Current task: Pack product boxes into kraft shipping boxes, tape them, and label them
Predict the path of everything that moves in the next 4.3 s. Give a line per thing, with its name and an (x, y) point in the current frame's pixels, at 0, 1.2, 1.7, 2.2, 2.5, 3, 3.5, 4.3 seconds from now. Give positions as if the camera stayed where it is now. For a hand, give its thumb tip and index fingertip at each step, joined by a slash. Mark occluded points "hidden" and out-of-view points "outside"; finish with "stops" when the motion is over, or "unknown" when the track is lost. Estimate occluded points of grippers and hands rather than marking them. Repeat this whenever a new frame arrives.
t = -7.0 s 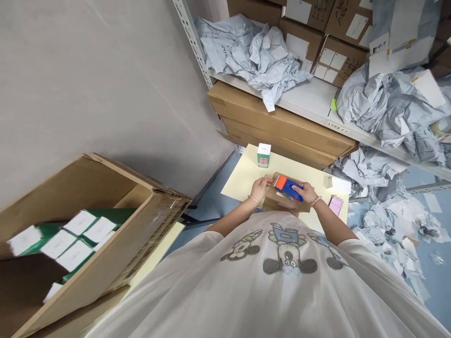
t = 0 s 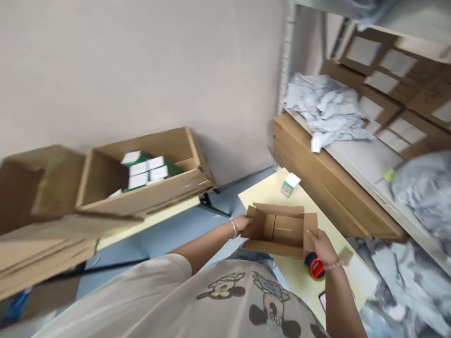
small kraft shipping box: (278, 231) (36, 293) (23, 290) (16, 307) (20, 303) (45, 291) (48, 291) (45, 288)
clear plastic bag: hidden outside (3, 213) (53, 204) outside outside outside outside
right hand: (305, 227)/(301, 229) outside unknown

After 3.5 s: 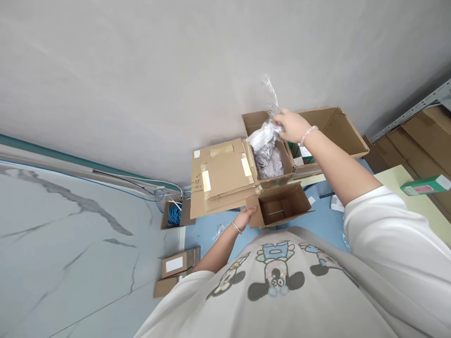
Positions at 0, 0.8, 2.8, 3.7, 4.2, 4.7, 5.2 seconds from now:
small kraft shipping box: (280, 206) (279, 203) (411, 257) (422, 207) (428, 210) (434, 215) (425, 216)
green and white product box: (425, 186) (425, 186) (425, 186) (449, 183) (423, 210) (410, 219) (410, 219)
clear plastic bag: (268, 124) (291, 81) hidden (413, 214) stops
left hand: (259, 207)/(259, 208) (257, 205)/(257, 206) (401, 232)/(387, 231) (409, 184)/(398, 188) (418, 191)/(408, 194) (416, 193)/(407, 195) (412, 202)/(422, 197)
right hand: (281, 130)/(276, 126) (309, 97)/(305, 105) unknown

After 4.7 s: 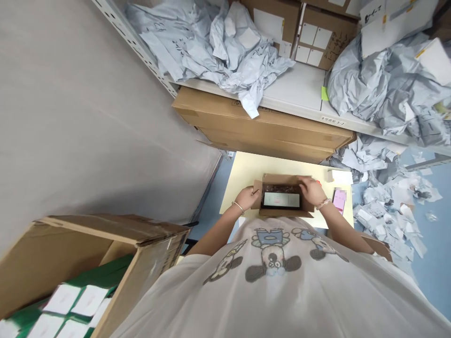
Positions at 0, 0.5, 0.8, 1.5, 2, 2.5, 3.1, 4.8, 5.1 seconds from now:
small kraft shipping box: (283, 197) (283, 197) (284, 199) (285, 197) (285, 196) (292, 197) (293, 199) (297, 196) (299, 195)
blue and orange tape dispenser: (319, 185) (319, 185) (319, 185) (316, 192) (325, 184) (299, 191) (297, 191) (320, 197) (324, 196)
left hand: (260, 191)/(258, 196) (268, 195)/(269, 183) (264, 189)/(262, 182) (268, 193)/(264, 188) (267, 188)/(267, 185) (278, 183)/(280, 182) (283, 183)/(280, 188) unknown
right hand: (298, 185)/(293, 178) (314, 187)/(311, 188) (310, 206)/(307, 199) (313, 197)/(314, 195) (326, 190)/(323, 191) (306, 185)/(313, 196) (303, 184)/(312, 195) (321, 194)/(333, 200) (330, 195)/(341, 202)

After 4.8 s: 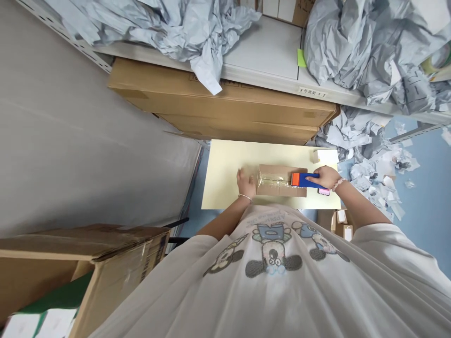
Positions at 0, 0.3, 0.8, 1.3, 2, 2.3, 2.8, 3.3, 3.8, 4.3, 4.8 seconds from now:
blue and orange tape dispenser: (305, 179) (312, 178) (316, 179) (314, 180) (322, 194) (340, 195) (349, 195) (345, 189) (339, 173) (314, 197) (307, 200)
right hand: (305, 177)/(317, 182) (314, 177)/(326, 183) (314, 176)/(318, 176) (309, 176)/(312, 173) (320, 190)/(323, 195) (342, 189)/(340, 201) (354, 193)/(348, 203) (348, 188)/(346, 198) (342, 174)/(337, 186) (314, 191)/(309, 194) (306, 195)/(303, 196)

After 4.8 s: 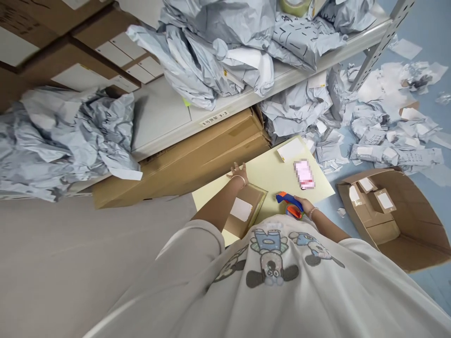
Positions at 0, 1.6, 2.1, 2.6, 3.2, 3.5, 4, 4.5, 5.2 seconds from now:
small kraft shipping box: (243, 207) (248, 183) (249, 198) (252, 200) (255, 208) (237, 215) (238, 235) (240, 220) (239, 217)
blue and orange tape dispenser: (290, 205) (278, 213) (274, 179) (278, 180) (299, 237) (269, 218) (280, 204) (291, 200) (274, 218)
left hand: (251, 182)/(248, 169) (257, 169)/(242, 160) (242, 200)/(221, 207) (266, 207)/(250, 180) (273, 201)/(254, 177) (244, 192)/(225, 191) (252, 238)/(249, 202) (247, 227)/(250, 192) unknown
right hand: (293, 196)/(289, 199) (279, 205)/(276, 208) (275, 167)/(273, 174) (277, 169)/(276, 175) (301, 227)/(297, 233) (276, 212)/(267, 215) (279, 197)/(277, 202) (294, 192)/(291, 196) (269, 211)/(266, 214)

